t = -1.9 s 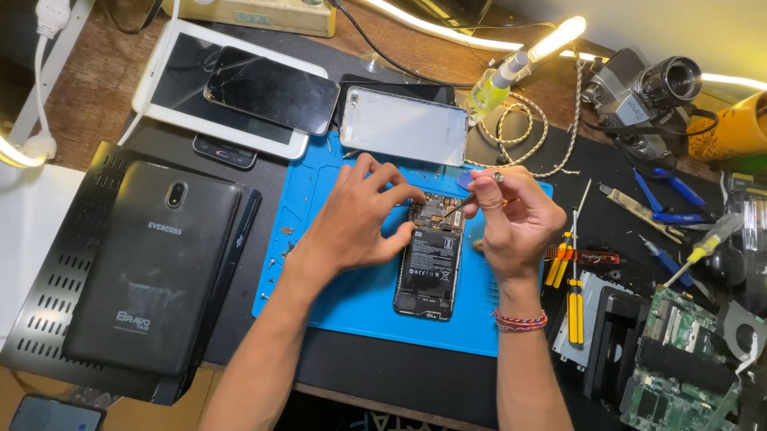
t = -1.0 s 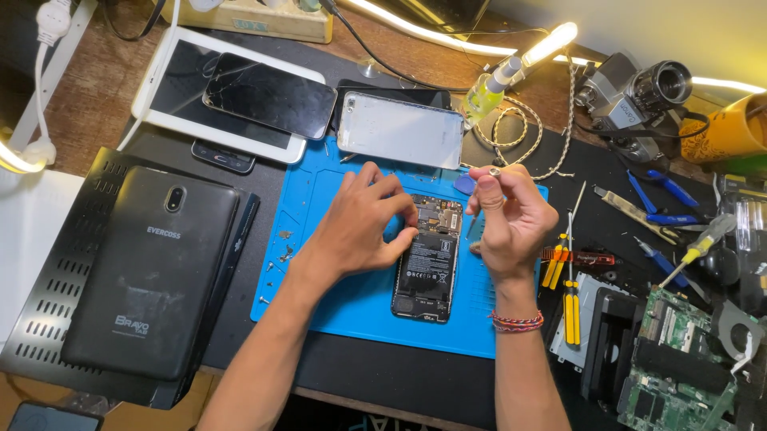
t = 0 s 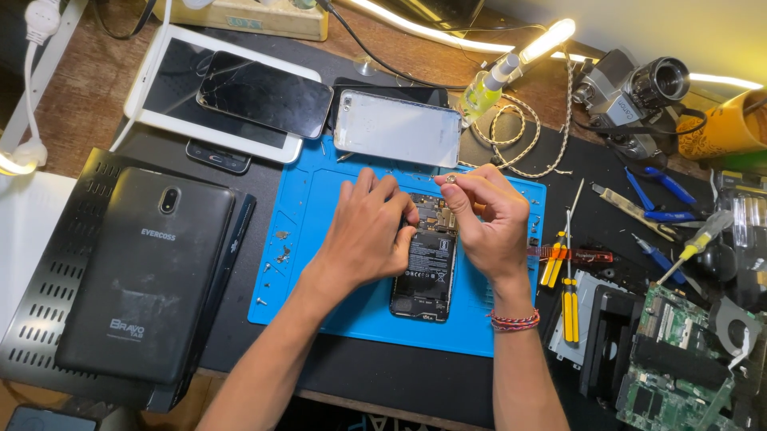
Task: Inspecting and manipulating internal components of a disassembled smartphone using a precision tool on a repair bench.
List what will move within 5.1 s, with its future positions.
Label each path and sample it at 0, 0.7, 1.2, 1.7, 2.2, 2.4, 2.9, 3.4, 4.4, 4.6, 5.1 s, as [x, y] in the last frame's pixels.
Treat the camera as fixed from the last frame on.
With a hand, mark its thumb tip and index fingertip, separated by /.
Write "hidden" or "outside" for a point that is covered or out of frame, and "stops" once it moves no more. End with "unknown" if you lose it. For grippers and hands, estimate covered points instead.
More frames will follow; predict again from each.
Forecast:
metal precision screwdriver: [458, 192] [459, 192] [430, 216] [425, 216] [425, 214] [426, 215] [436, 216] stops
right hand: [444, 182]/[438, 174] [443, 183]/[437, 175] [422, 229]/[418, 223] [423, 234]/[418, 221] [423, 233]/[420, 225] [424, 233]/[421, 227] [432, 235]/[431, 225] stops

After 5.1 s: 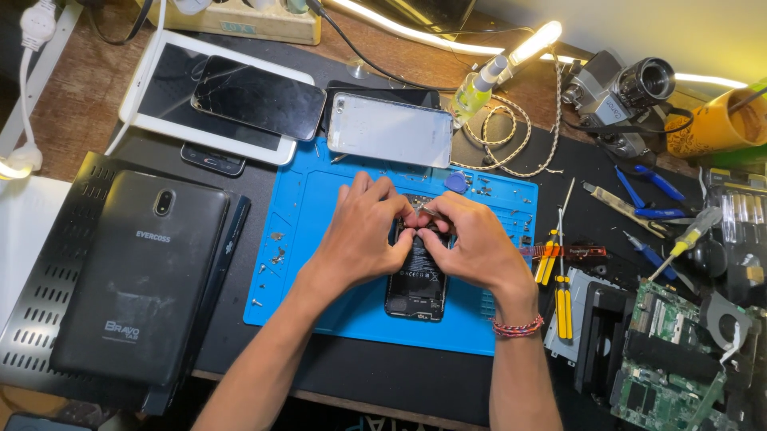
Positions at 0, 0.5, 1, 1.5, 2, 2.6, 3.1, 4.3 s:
metal precision screwdriver: [427, 212] [436, 213] [443, 214] [435, 213] [442, 215] [455, 219] [471, 223] [454, 214]
left hand: [408, 233]/[404, 230] [412, 232]/[408, 227] [412, 232]/[407, 227] [409, 232]/[407, 228] [409, 243]/[410, 221] [427, 240]/[424, 233] [425, 241]/[424, 238] [391, 224]/[407, 226]
right hand: [427, 232]/[423, 227] [431, 234]/[428, 226] [435, 234]/[433, 222] [429, 234]/[425, 226] [434, 234]/[433, 224] [442, 236]/[442, 230] [458, 235]/[453, 228] [443, 224]/[436, 215]

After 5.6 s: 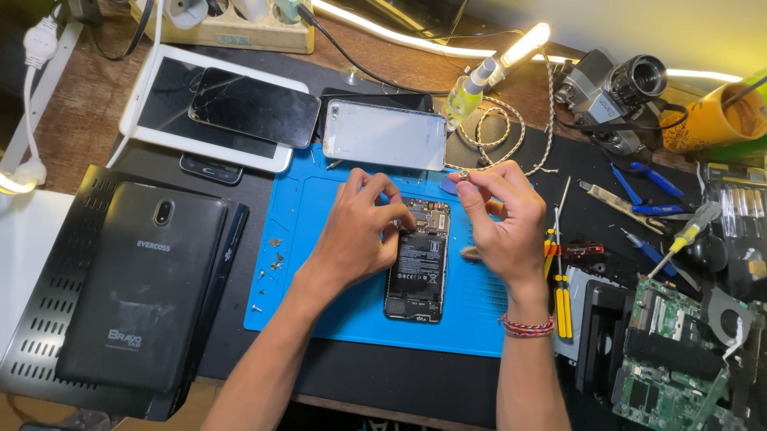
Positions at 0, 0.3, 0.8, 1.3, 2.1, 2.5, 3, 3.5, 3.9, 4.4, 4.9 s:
metal precision screwdriver: [467, 192] [470, 201] [464, 193] [469, 193] [456, 189] [453, 192] [452, 194] [447, 200] [442, 203] stops
left hand: [388, 224]/[405, 231] [392, 227]/[405, 236] [394, 221]/[404, 229] [396, 226]/[405, 235] [371, 201]/[395, 203] [371, 201]/[395, 200] [373, 201]/[395, 201] [378, 206]/[401, 205] [381, 207]/[403, 204] [384, 210]/[401, 214] [394, 218]/[401, 234]
right hand: [461, 183]/[453, 173] [470, 176]/[458, 169] [478, 172]/[466, 174] [480, 171]/[477, 172] [466, 172]/[467, 175] [453, 179]/[455, 180] [448, 181]/[450, 186] [433, 187]/[444, 195] stops

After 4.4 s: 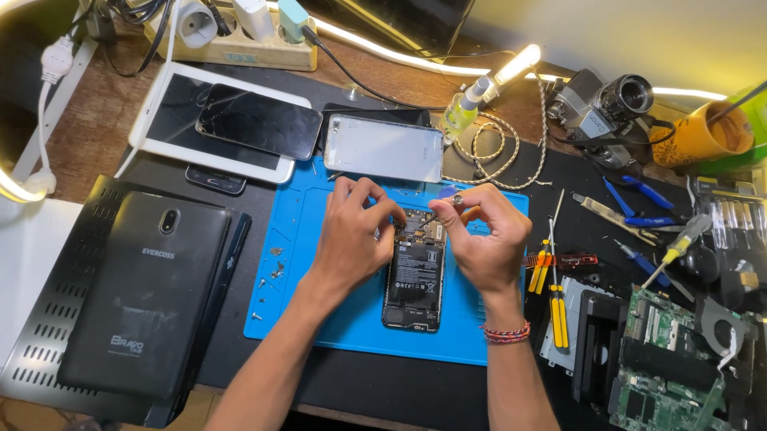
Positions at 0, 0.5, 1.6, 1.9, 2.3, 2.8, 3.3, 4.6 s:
metal precision screwdriver: [436, 217] [436, 214] [450, 204] [448, 205] [446, 200] [431, 198] [419, 199] [293, 273]
left hand: [382, 220]/[398, 223] [392, 227]/[399, 243] [367, 208]/[385, 207] [372, 209]/[391, 208] [390, 223]/[405, 230] [398, 199]/[398, 190] [381, 188]/[383, 187] [220, 275]/[247, 271]
right hand: [434, 197]/[444, 208] [429, 198]/[442, 208] [442, 192]/[452, 196] [440, 192]/[449, 198] [441, 190]/[450, 190] [445, 191]/[455, 191] [428, 202]/[433, 193] [310, 277]/[295, 271]

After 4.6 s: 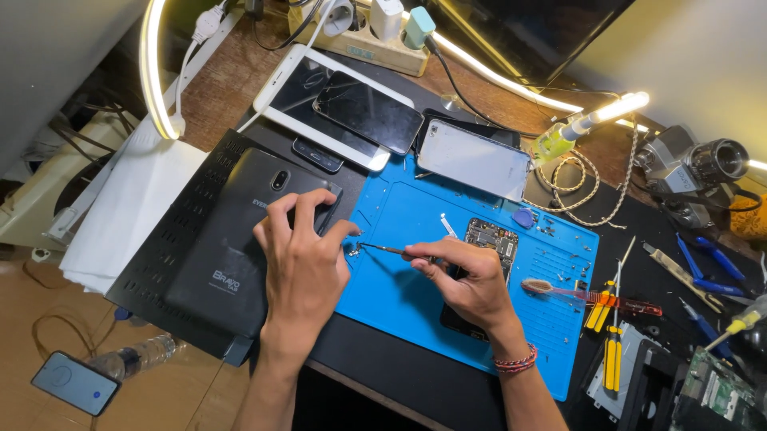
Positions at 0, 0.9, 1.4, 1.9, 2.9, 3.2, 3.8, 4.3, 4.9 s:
metal precision screwdriver: [399, 251] [402, 248] [402, 243] [402, 240] [435, 234] [477, 223] [537, 213] [595, 208] [570, 215]
left hand: [324, 240]/[350, 241] [329, 248]/[347, 245] [325, 247]/[343, 238] [325, 247]/[346, 238] [325, 230]/[354, 220] [388, 224]/[423, 214] [447, 207]/[479, 188] [436, 177]/[471, 143] [476, 221]/[508, 194]
right hand: [413, 258]/[402, 249] [415, 256]/[405, 249] [417, 253]/[406, 243] [415, 248]/[406, 238] [441, 234]/[436, 225] [488, 221]/[482, 218] [557, 207]/[547, 206] [625, 213]/[608, 207] [606, 213]/[585, 209]

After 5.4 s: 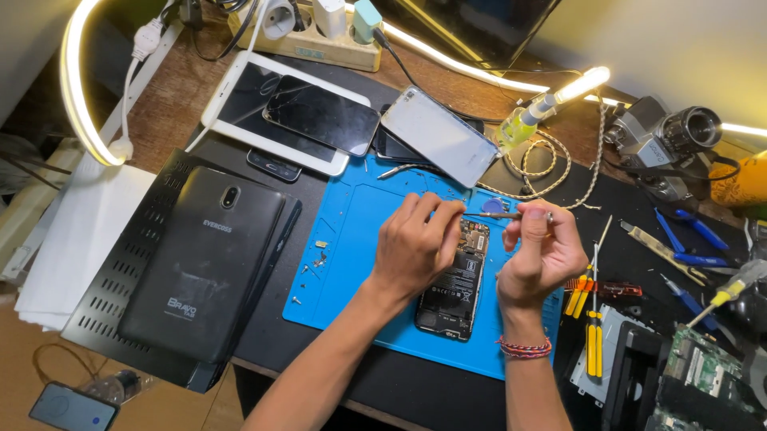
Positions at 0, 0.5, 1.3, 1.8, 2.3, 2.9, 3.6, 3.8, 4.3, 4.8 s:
metal precision screwdriver: [507, 215] [541, 216] [605, 238] [597, 236] [607, 235] [567, 222] [530, 218] [568, 228] [734, 287] [733, 287]
blue pry pick: [493, 208] [493, 208] [493, 208] [492, 203] [493, 197] [508, 228] stops
pink toothbrush: [510, 279] [510, 279] [510, 279] [510, 279] [510, 279] [510, 279] [510, 279] [510, 279] [570, 282] [583, 273]
left hand: [454, 213]/[460, 210] [462, 217]/[474, 210] [516, 258]/[520, 229] [506, 213]/[508, 187] [489, 199]/[505, 190] [466, 201]/[480, 190] [455, 198]/[490, 186] [463, 201]/[498, 196] [566, 280]/[581, 275] [593, 281]/[600, 270]
right hand: [540, 203]/[517, 205] [567, 204]/[545, 207] [630, 229]/[610, 228] [616, 229]/[601, 227] [622, 228]/[608, 225] [563, 227]/[563, 218] [524, 238]/[519, 236] [557, 237]/[556, 229] outside/[747, 286] outside/[745, 285]

